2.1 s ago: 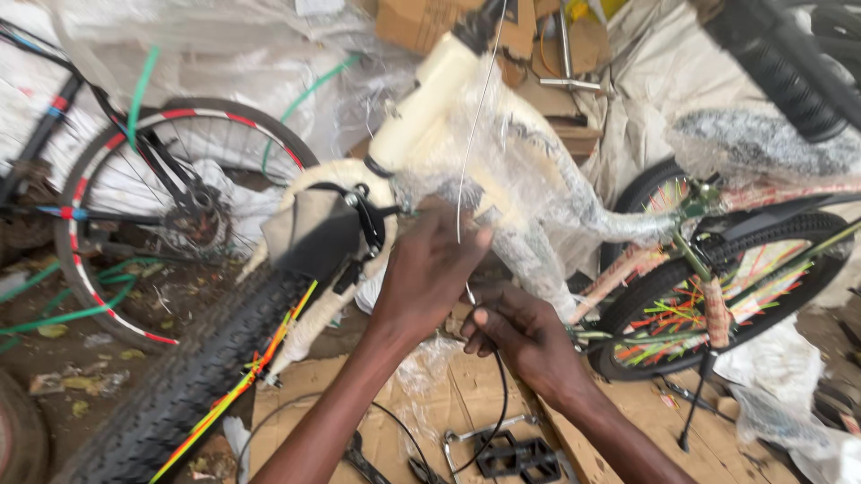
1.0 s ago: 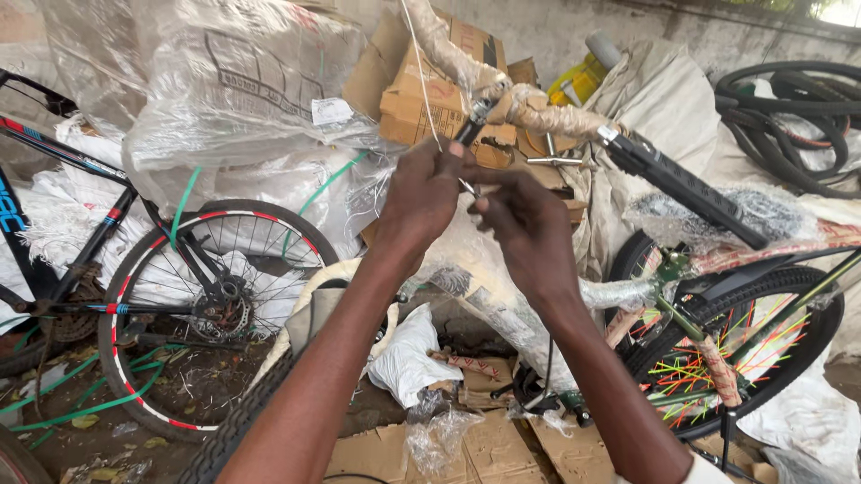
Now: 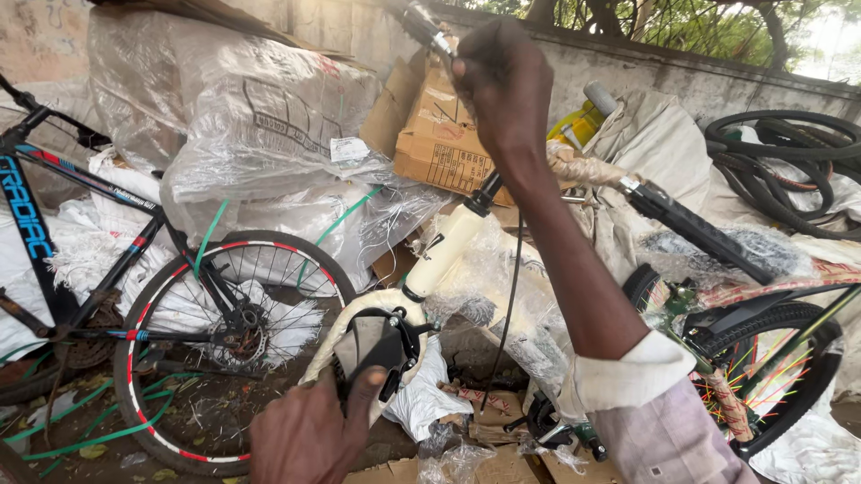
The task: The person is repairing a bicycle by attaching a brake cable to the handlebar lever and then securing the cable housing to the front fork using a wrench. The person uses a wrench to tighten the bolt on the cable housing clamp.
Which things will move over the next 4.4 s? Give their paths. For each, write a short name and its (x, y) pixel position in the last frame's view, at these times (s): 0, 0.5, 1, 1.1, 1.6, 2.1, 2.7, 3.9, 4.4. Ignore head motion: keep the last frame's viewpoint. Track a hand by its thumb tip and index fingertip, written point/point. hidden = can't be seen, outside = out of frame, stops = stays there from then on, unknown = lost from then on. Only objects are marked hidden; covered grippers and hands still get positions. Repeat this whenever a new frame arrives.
black brake cable: (518, 249) (529, 254) (525, 255) (526, 250) (658, 274) (594, 284) (585, 290) (588, 195) (591, 211)
cream bicycle in plastic wrap: (414, 293) (427, 309) (425, 316) (425, 316) (416, 304) (414, 306) (411, 303) (413, 298) (424, 287)
left hand: (378, 374)/(331, 401) (378, 386)/(337, 415) (355, 380)/(333, 356) (382, 400)/(365, 374) (424, 416)/(415, 388) (422, 414)/(415, 389) (430, 365)/(416, 349) (438, 382)/(426, 381) (425, 377)/(422, 371)
right hand: (464, 67)/(470, 60) (506, 310)/(555, 287) (488, 459)/(464, 422) (495, 475)/(469, 434) (489, 313)/(480, 308) (455, 283)/(448, 280) (436, 324)/(437, 315) (498, 245)/(496, 219) (461, 378)/(440, 351)

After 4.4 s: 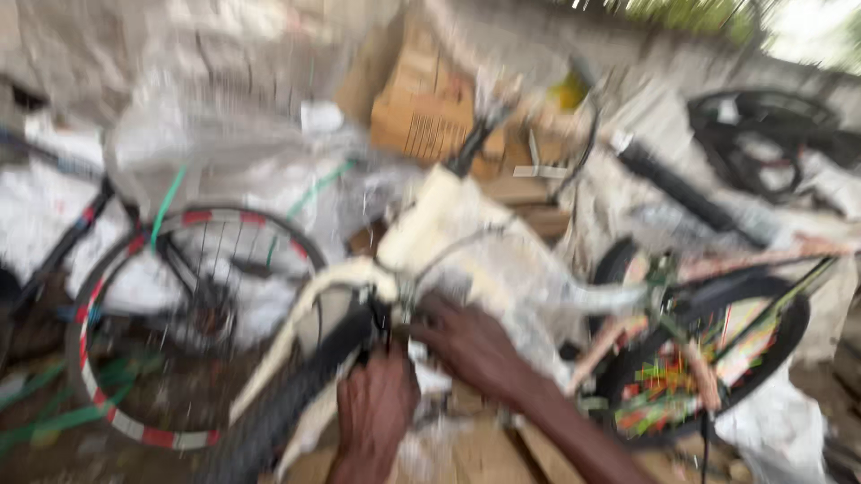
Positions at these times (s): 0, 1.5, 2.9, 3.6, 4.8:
black brake cable: (562, 186) (444, 282) hidden (451, 303) (444, 271)
cream bicycle in plastic wrap: (390, 265) (420, 296) (417, 340) (418, 342) (421, 294)
left hand: (393, 359)/(390, 354) (408, 367)/(397, 373) (379, 384)/(325, 379) (414, 370)/(345, 344) (328, 416)/(263, 402)
right hand: (429, 359)/(407, 332) (442, 349)/(433, 343) (426, 358)/(429, 353) (435, 346)/(440, 344) (431, 341)/(425, 340)

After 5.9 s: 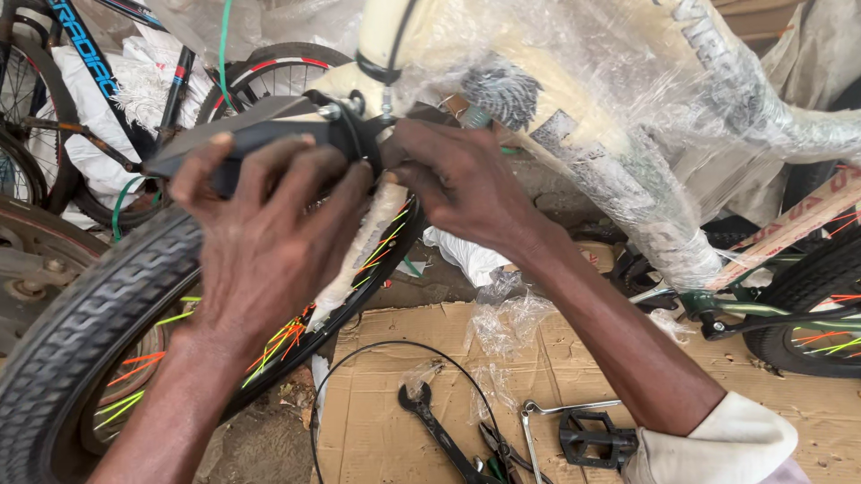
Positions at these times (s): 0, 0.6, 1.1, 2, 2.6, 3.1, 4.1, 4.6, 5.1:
black brake cable: (404, 30) (410, 55) (418, 56) (388, 56) (347, 31) outside outside stops
cream bicycle in plastic wrap: (378, 70) (391, 74) (398, 77) (373, 82) (351, 58) (358, 56) (358, 52) (363, 54) (364, 55)
left hand: (364, 203)/(358, 173) (353, 193)/(355, 180) (357, 190)/(363, 175) (354, 249)/(308, 238) (334, 246)/(261, 245) (345, 219)/(295, 178) (312, 194)/(285, 188) (310, 198)/(296, 185) (312, 196)/(300, 185)
right hand: (396, 168)/(385, 160) (400, 174)/(404, 166) (406, 172)/(408, 158) (392, 169)/(385, 166) (366, 159)/(361, 155) (355, 162)/(346, 157) (335, 190)/(337, 175) (307, 186)/(319, 210) (306, 186)/(318, 211)

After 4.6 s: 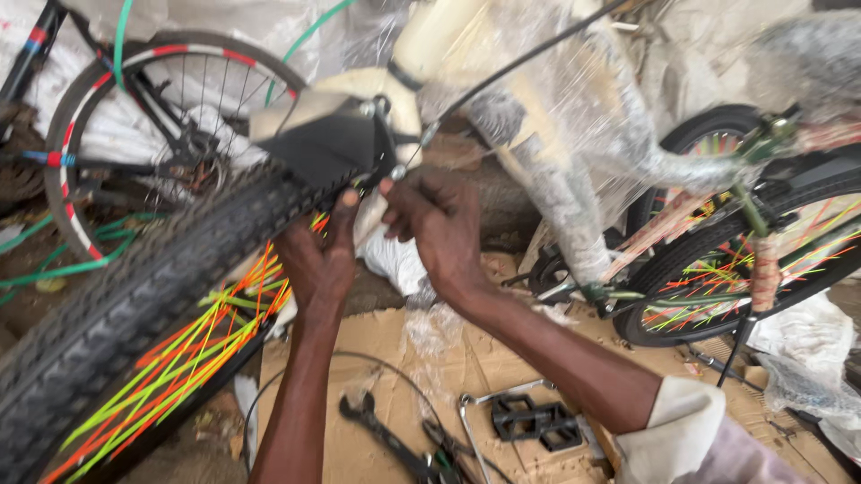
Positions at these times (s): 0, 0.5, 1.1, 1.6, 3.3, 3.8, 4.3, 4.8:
cream bicycle in plastic wrap: (404, 78) (401, 79) (397, 74) (397, 76) hidden hidden (343, 226) (378, 107)
silver socket wrench: (471, 438) (471, 438) (471, 438) (471, 438) (471, 438) (471, 438) (484, 444) (459, 376)
right hand: (383, 187)/(385, 209) (381, 187)/(385, 210) (381, 182)/(381, 162) (371, 176)/(389, 175) (438, 237)/(441, 238) (435, 295)/(438, 300) (480, 436)/(485, 423) (426, 351)/(428, 358)

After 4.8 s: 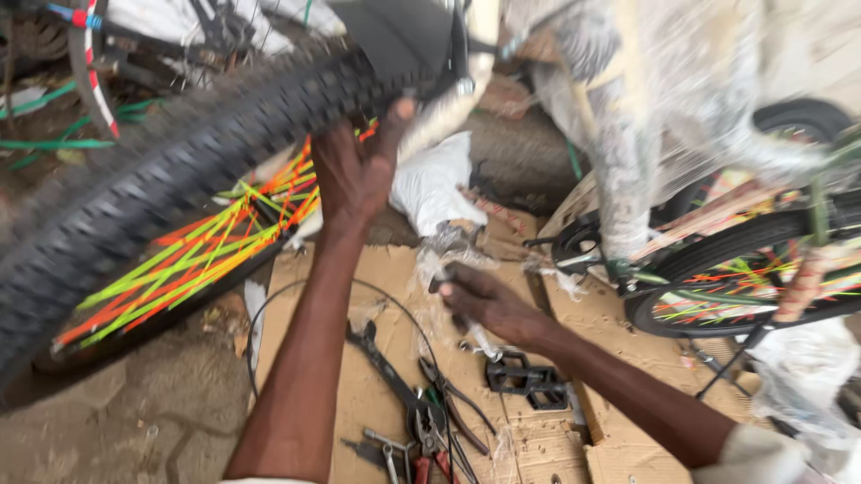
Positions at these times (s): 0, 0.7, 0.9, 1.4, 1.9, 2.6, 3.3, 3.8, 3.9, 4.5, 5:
cream bicycle in plastic wrap: (451, 20) outside outside outside outside outside outside outside outside outside outside
silver socket wrench: (471, 327) outside outside outside outside outside hidden hidden outside hidden hidden
left hand: (409, 112)/(369, 96) (402, 119)/(378, 111) (404, 122)/(377, 112) (411, 121)/(384, 108) (408, 127)/(381, 99) (405, 116)/(376, 105) (403, 124)/(369, 102) (403, 114)/(338, 55) (409, 120)/(359, 64) (398, 110)/(381, 106) (406, 114)/(375, 98)
right hand: (445, 295)/(444, 303) (496, 79)/(503, 101) (518, 85)/(512, 103) (435, 156)/(433, 149) (501, 89)/(508, 109) (495, 109)/(493, 113) (423, 124)/(400, 149) (482, 92)/(492, 113) (485, 91)/(492, 117) (448, 94)/(409, 139) (470, 96)/(476, 107)

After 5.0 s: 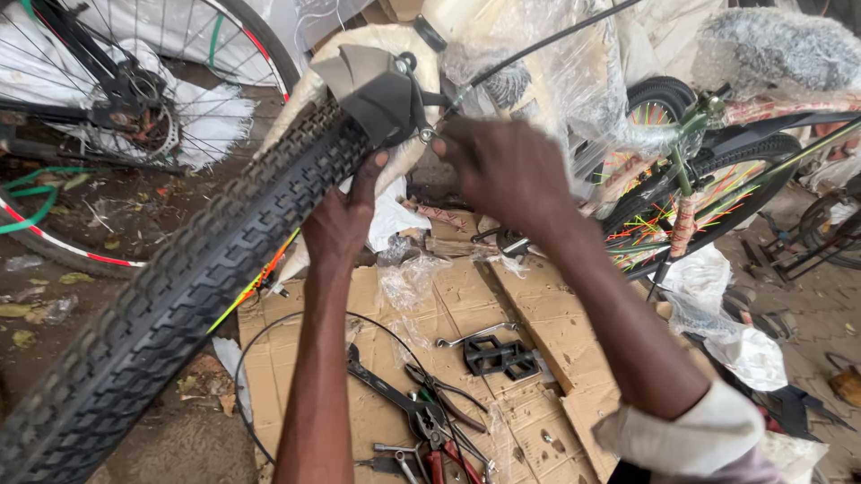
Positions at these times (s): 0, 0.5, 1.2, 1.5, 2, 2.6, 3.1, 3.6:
silver socket wrench: (498, 161) (445, 187) (520, 157) (456, 187) (412, 199) (485, 195) (426, 182) outside
left hand: (382, 164)/(342, 151) (375, 162)/(342, 155) (374, 162)/(343, 150) (373, 163)/(334, 153) (377, 163)/(350, 152) (374, 162)/(343, 158) (371, 162)/(347, 159) (404, 166)/(334, 157)
right hand: (443, 147)/(445, 153) (424, 127)/(414, 155) (434, 139)/(464, 169) (413, 140)/(427, 145) (401, 151)/(389, 182) (421, 130)/(437, 162) (420, 140)/(403, 181) outside

